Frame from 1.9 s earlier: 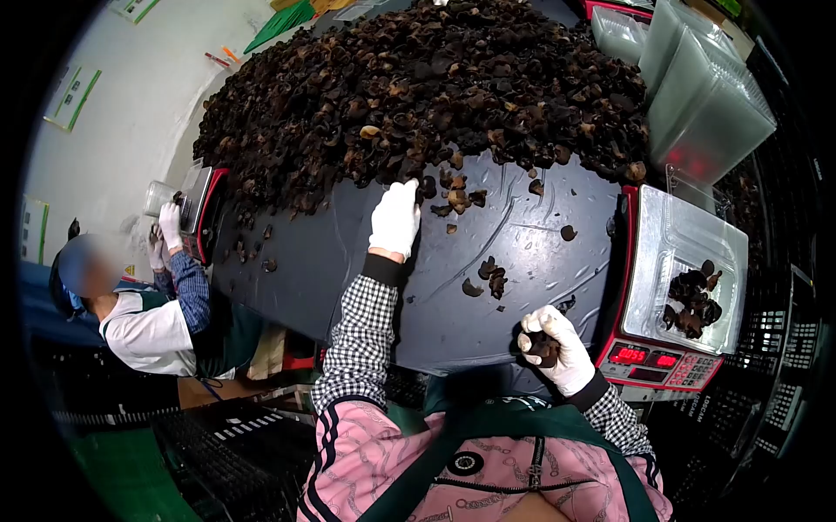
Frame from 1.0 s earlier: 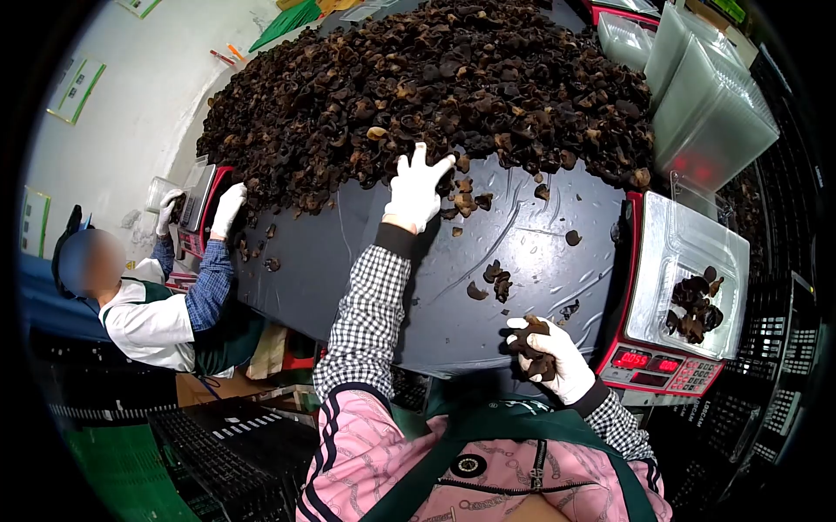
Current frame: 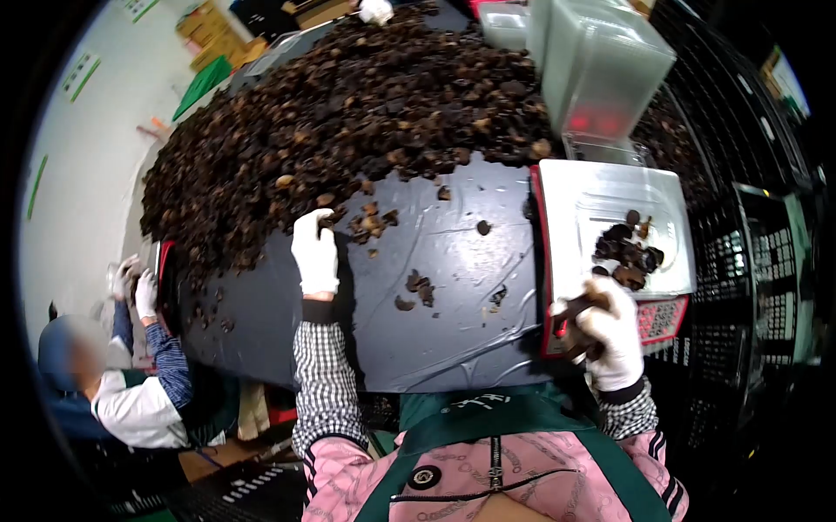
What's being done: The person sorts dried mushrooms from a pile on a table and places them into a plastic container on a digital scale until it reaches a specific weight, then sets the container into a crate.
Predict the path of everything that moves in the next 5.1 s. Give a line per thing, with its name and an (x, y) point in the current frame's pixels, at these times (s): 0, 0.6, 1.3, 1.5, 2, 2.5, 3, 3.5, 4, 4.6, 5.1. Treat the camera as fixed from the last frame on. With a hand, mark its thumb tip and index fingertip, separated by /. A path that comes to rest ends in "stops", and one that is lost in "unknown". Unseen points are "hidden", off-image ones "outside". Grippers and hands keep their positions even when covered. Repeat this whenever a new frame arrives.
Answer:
handful of dried mushrooms: (583, 326) (646, 254) (618, 262) hidden hidden hidden hidden hidden hidden hidden hidden
handful of dried mushrooms: hidden hidden hidden hidden (490, 333) (485, 335) (484, 342) (493, 347) (481, 350) (492, 351) (630, 309)
left hand: (323, 231)/(327, 214) (632, 289)/(643, 246) (394, 236)/(394, 224) (396, 250)/(396, 231) (328, 222)/(324, 215) (324, 276)/(321, 256) (405, 241)/(411, 227) (420, 296)/(424, 267) (457, 340)/(466, 322) (472, 342)/(478, 322) (388, 282)/(390, 270)
right hand: (584, 314)/(570, 283) (654, 237)/(659, 206) (550, 300)/(543, 274) (492, 298)/(472, 289) (482, 307)/(462, 320) (478, 317)/(454, 319) (484, 317)/(457, 318) (485, 322)/(471, 333) (480, 329)/(453, 318) (489, 321)/(470, 324) (631, 286)/(625, 276)

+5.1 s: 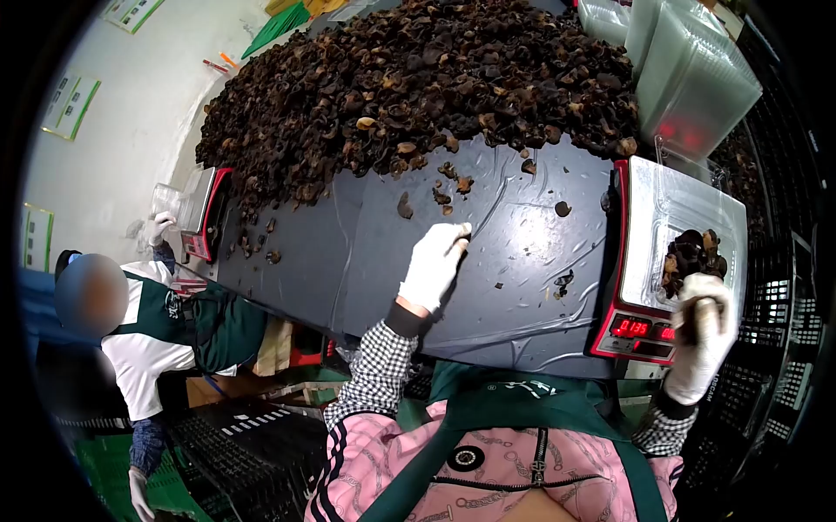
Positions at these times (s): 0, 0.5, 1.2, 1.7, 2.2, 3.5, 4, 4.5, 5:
handful of dried mushrooms: (694, 320) (701, 264) hidden hidden hidden hidden hidden hidden hidden
left hand: (461, 241)/(466, 230) (466, 160)/(472, 157) (716, 293)/(737, 276) (556, 204)/(561, 201) (634, 199)/(650, 188) (498, 226)/(494, 198) (373, 305)/(372, 297) (361, 311)/(352, 296) (332, 315)/(328, 302)
right hand: (700, 297)/(696, 286) (729, 263)/(735, 249) (748, 256)/(745, 237) (760, 288)/(752, 271) (752, 297)/(747, 283) (727, 313)/(714, 302) (604, 329)/(596, 320) (577, 333)/(567, 328) (545, 330)/(535, 330)

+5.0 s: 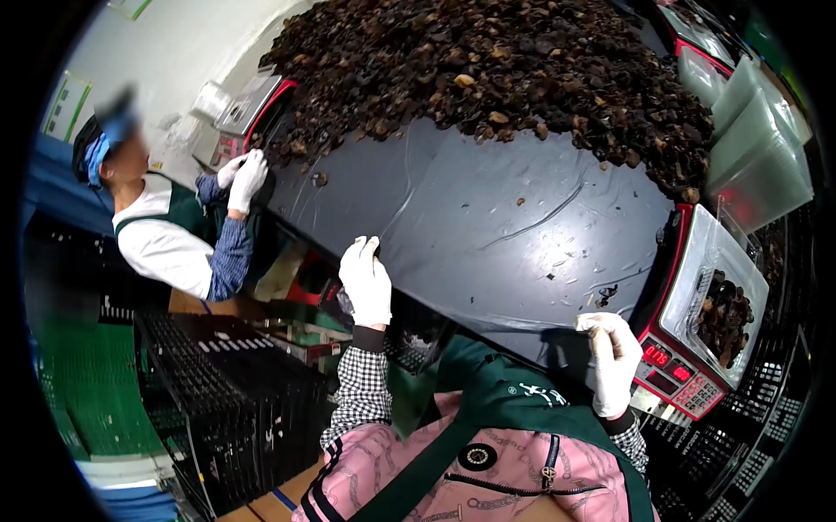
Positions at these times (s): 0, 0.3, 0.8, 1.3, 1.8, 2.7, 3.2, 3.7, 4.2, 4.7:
heap of dried mushrooms: hidden hidden (537, 96) (528, 87) (550, 119) (530, 196) (560, 217) (601, 227) stops
dried mushroom pieces: hidden hidden hidden hidden hidden hidden hidden (599, 321) (602, 332) (594, 340)
left hand: (372, 255)/(373, 240) (483, 168)/(474, 139) (464, 73)/(435, 67) (483, 35)/(472, 52) (538, 70)/(535, 79) (519, 163)/(518, 121) (545, 188)/(551, 157) (599, 215)/(611, 203) (609, 217)/(618, 202) (615, 256)/(621, 247)
right hand: (594, 330)/(587, 327) (584, 259)/(582, 239) (618, 98)/(642, 97) (567, 50)/(577, 48) (569, 69)/(584, 90) (561, 212)/(580, 178) (545, 324)/(551, 288) (574, 346)/(591, 306) (576, 354)/(596, 317) (576, 359)/(583, 341)

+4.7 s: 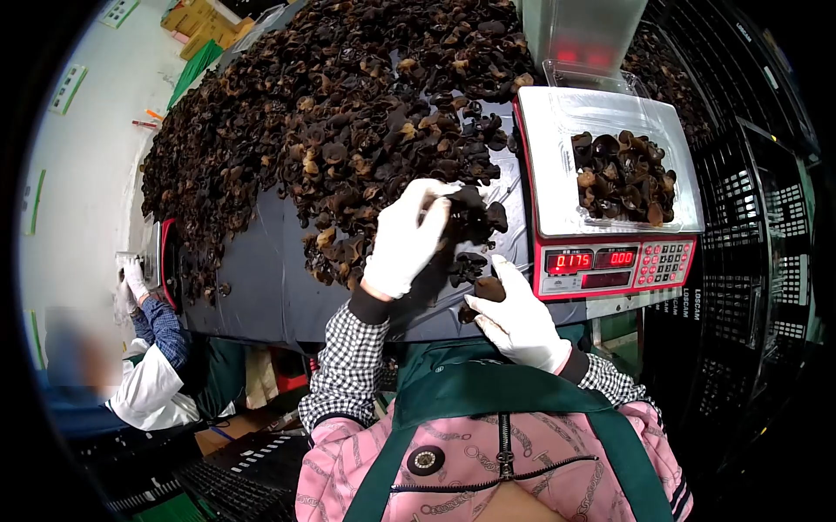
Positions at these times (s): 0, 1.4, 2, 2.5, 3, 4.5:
clear plastic clamshell container: (622, 164) (601, 166) (626, 168) (623, 167) (634, 168) (652, 175)
dried mushroom pieces: (487, 290) (652, 325) (673, 264) (681, 254) (679, 253) (690, 265)
left hand: (440, 205)/(442, 192) (552, 70)/(537, 40) (581, 54)/(567, 26) (640, 220)/(661, 211) (649, 199)/(645, 197) (628, 209)/(644, 185)
right hand: (481, 318)/(474, 298) (654, 303)/(662, 283) (666, 242)/(672, 214) (673, 234)/(674, 214) (671, 233)/(673, 213) (705, 226)/(693, 215)

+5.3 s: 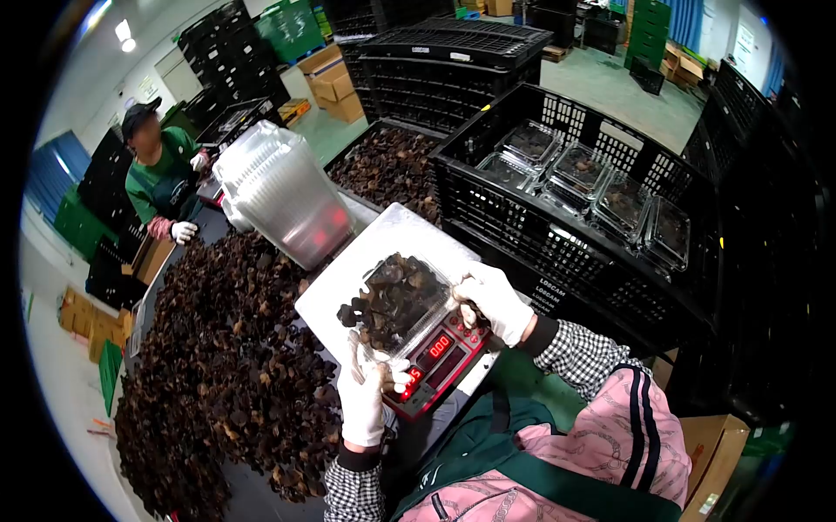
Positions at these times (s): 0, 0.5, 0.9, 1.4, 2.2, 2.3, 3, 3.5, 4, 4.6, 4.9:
clear plastic clamshell container: (397, 300) (572, 125) (569, 203) (556, 203) hidden hidden hidden hidden hidden hidden hidden
clear plastic clamshell container: hidden hidden hidden (268, 169) (367, 303) (363, 318) stops
dried mushroom pieces: (473, 313) hidden hidden hidden hidden hidden (372, 338) stops
left hand: (380, 366)/(355, 333) (366, 322)/(349, 294) (309, 255)/(290, 228) (267, 181)/(262, 173) (393, 352)/(393, 334) (399, 362)/(392, 337) (344, 397)/(346, 382) (371, 435)/(356, 421) (358, 440)/(350, 425) (418, 466)/(396, 452) (396, 463)/(386, 452)
right hand: (456, 291)/(453, 287) (637, 138)/(633, 132) (599, 202)/(595, 204) (608, 147)/(604, 156) (445, 273)/(435, 269) (395, 289)/(389, 278) (388, 372)/(381, 375) (408, 445)/(408, 453) (412, 446)/(405, 455) (409, 452)/(405, 455) (415, 458)/(402, 454)

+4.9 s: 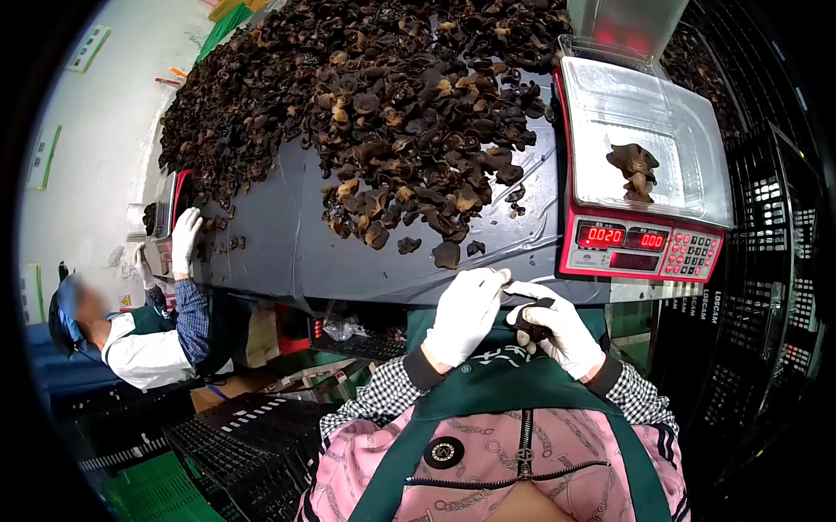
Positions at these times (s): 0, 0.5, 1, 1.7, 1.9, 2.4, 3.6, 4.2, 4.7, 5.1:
handful of dried mushrooms: (532, 322) (532, 325) (540, 318) (532, 309) (536, 305) (521, 288) (663, 161) stops
dried mushroom piece: hidden hidden hidden hidden hidden hidden (516, 238) (511, 237) (512, 279) (527, 301)
left hand: (498, 292)/(505, 274) (451, 260)/(451, 243) (529, 307)/(539, 284) (462, 202)/(458, 184) (440, 187)/(438, 171) (506, 270)/(517, 249) (496, 160)/(516, 146) (490, 178)/(515, 160) (513, 183)/(524, 168) (509, 226)/(519, 200)
right hand: (529, 309)/(514, 290) (527, 299)/(517, 307) (538, 294)/(518, 287) (531, 295)/(516, 294) (536, 293)/(517, 282) (521, 286)/(507, 259) (693, 151)/(707, 115) (520, 265)/(512, 237) (514, 294)/(515, 267) (563, 272)/(513, 276)

